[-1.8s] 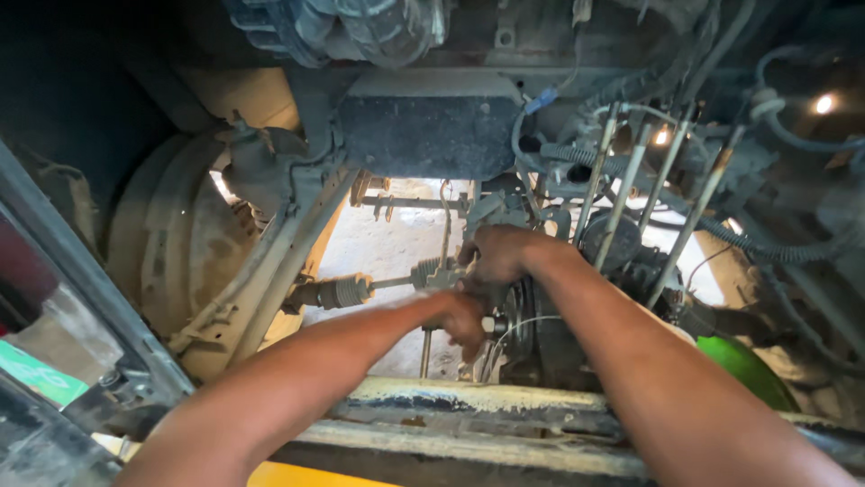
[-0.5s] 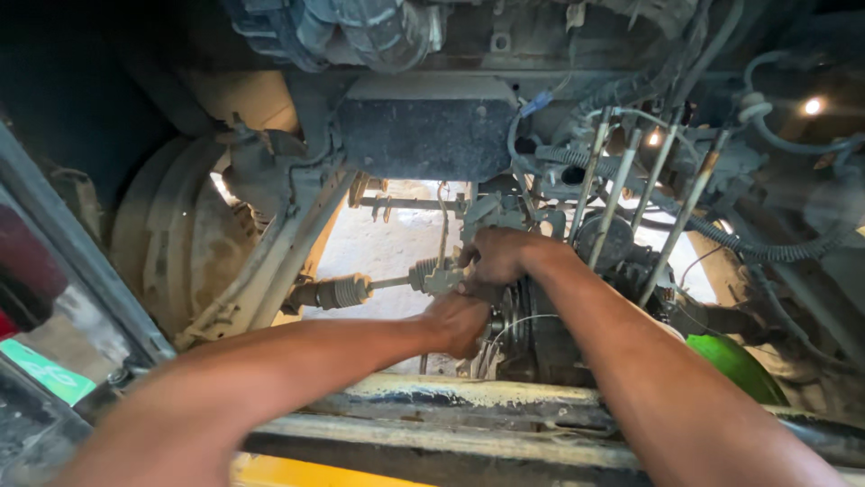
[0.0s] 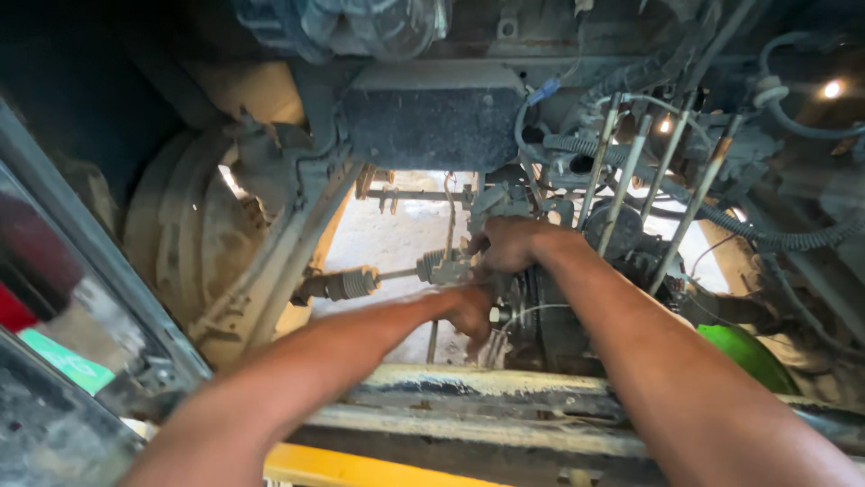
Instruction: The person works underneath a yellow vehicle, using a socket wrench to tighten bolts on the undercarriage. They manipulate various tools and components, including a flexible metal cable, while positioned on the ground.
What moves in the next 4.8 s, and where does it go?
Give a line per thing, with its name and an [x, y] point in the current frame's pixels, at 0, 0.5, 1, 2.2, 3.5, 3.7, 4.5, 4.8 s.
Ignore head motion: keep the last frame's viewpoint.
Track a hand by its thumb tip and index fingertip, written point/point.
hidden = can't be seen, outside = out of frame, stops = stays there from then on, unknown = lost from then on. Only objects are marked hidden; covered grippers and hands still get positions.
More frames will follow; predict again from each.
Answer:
T-handle socket wrench: [435, 329] [431, 340] [432, 349] [437, 346] [438, 343] [440, 323] [441, 338] [459, 315]
left hand: [477, 354]/[471, 338] [474, 358]/[473, 327] [472, 352]/[465, 328] [472, 330]/[477, 310] [471, 329]/[467, 322] [471, 351]/[465, 339] [487, 344]/[480, 321] [468, 340]/[454, 315]
right hand: [475, 282]/[474, 251] [475, 278]/[471, 255] [472, 284]/[471, 256] [475, 283]/[475, 254] [483, 277]/[479, 254] [482, 275]/[476, 255] [485, 273]/[477, 252] [486, 266]/[481, 245]

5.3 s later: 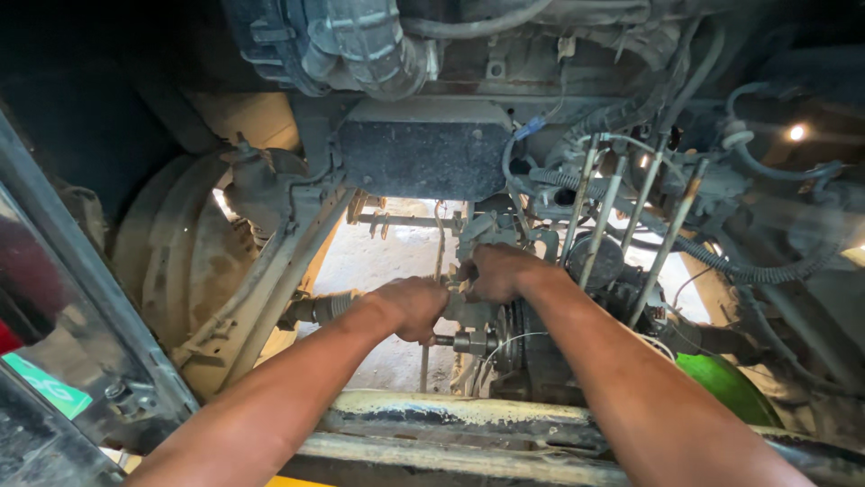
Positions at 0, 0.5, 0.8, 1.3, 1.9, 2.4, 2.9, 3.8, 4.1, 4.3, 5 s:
left hand: [428, 345]/[425, 325] [428, 366]/[409, 362] [430, 357]/[417, 340] [443, 342]/[419, 359] [450, 327]/[429, 337] [438, 309]/[420, 310] [433, 354]/[425, 338] [447, 316]/[429, 326] [435, 370]/[419, 356] [449, 314]/[424, 327] [436, 326]/[419, 322]

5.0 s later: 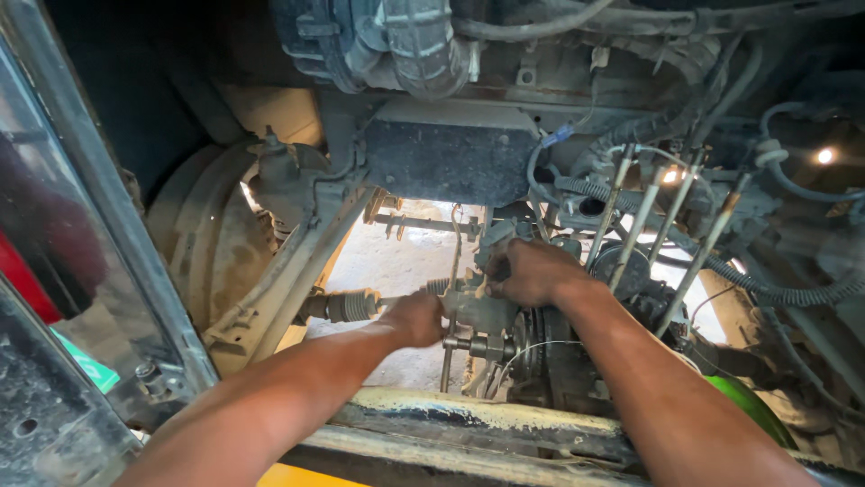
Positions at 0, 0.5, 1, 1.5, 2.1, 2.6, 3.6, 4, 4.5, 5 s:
left hand: [452, 331]/[435, 326] [466, 397]/[443, 367] [447, 397]/[443, 360] [448, 391]/[426, 361] [449, 390]/[432, 348] [447, 383]/[449, 339] [454, 340]/[454, 326] [448, 290]/[457, 286] [461, 295]/[458, 295] [484, 304]/[468, 258]
right hand: [491, 294]/[494, 276] [490, 296]/[494, 275] [486, 303]/[491, 280] [450, 312]/[460, 303] [439, 310]/[461, 307] [446, 320]/[465, 315] [468, 277]/[487, 277] [478, 275]/[500, 282] [477, 284]/[498, 290] [498, 316]/[509, 293]

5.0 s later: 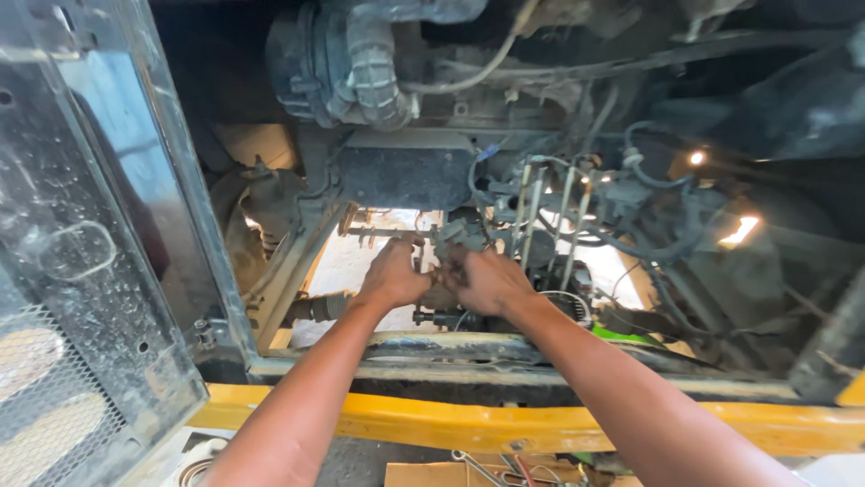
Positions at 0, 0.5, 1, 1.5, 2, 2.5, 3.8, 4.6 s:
long silver ring spanner: hidden hidden hidden hidden hidden hidden [479, 259] [433, 200]
left hand: [435, 274]/[423, 243] [623, 450]/[641, 414] outside outside outside outside [417, 288]/[433, 288] [388, 227]/[404, 237]
right hand: [444, 278]/[452, 264] [612, 446]/[612, 426] outside outside outside outside [555, 206]/[530, 219] [463, 151]/[449, 155]

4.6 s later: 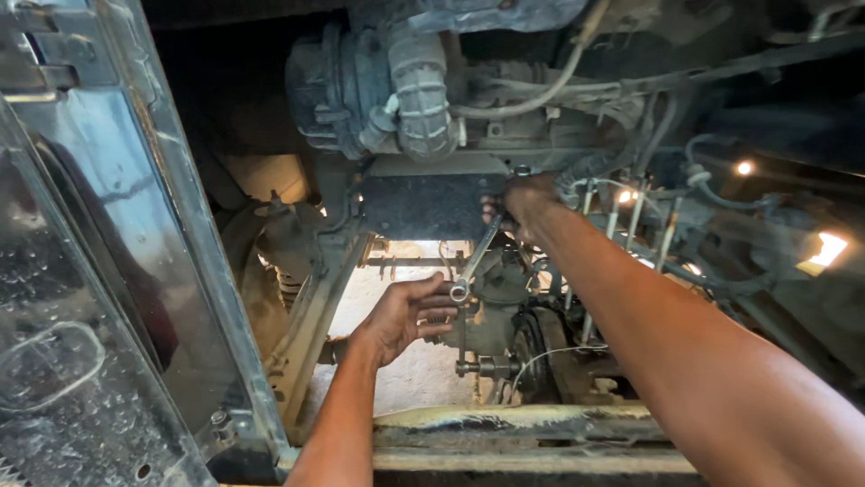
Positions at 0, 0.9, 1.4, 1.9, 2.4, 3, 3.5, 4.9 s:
long silver ring spanner: [484, 241] [463, 277] [461, 283] [461, 277] [460, 284] [462, 293] [464, 301] [462, 306]
left hand: [441, 277]/[455, 285] [462, 327]/[466, 317] [468, 339]/[457, 328] [469, 336]/[456, 327] [472, 352]/[450, 339] [468, 365]/[465, 336] [471, 361]/[468, 349] [444, 200]/[465, 200]
right hand: [512, 183]/[496, 188] [460, 208]/[451, 214] [451, 189]/[442, 211] [463, 186]/[465, 212] [455, 182]/[459, 201] [402, 202]/[418, 225] [455, 189]/[466, 210] [465, 199]/[448, 223]

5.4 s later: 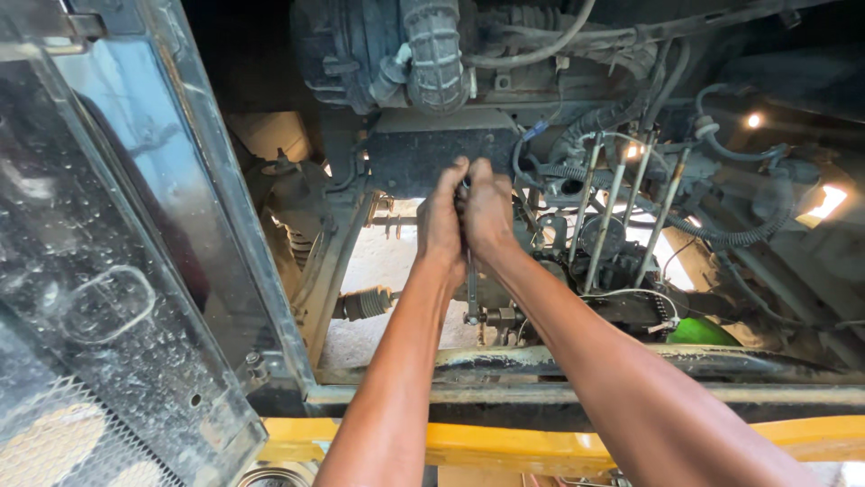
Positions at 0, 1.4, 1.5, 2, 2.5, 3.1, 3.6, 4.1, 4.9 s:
long silver ring spanner: [470, 264] [464, 299] [462, 303] [485, 271] [484, 225] [475, 235] [475, 240] [469, 250] [475, 291]
left hand: [459, 164]/[474, 179] [469, 268]/[464, 287] [474, 274]/[468, 294] [462, 290]/[467, 303] [478, 335]/[469, 341] [474, 332]/[469, 332] [470, 323]/[468, 326] [473, 321]/[465, 327] [467, 321]/[464, 314]
right hand: [480, 163]/[463, 192] [457, 315]/[472, 344] [455, 315]/[471, 345] [490, 172]/[498, 200] [489, 187]/[496, 175] [483, 213]/[466, 176] [476, 210]/[470, 176] [464, 223]/[457, 203] [453, 306]/[465, 306]

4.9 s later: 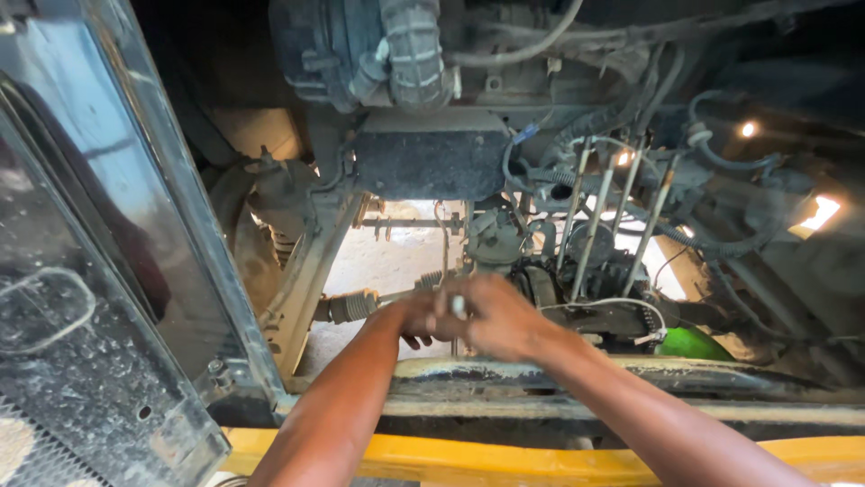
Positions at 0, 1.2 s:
long silver ring spanner: [458, 307] [468, 253]
left hand: [454, 334]/[451, 327] [461, 291]/[458, 299]
right hand: [433, 323]/[447, 323] [478, 236]/[450, 226]

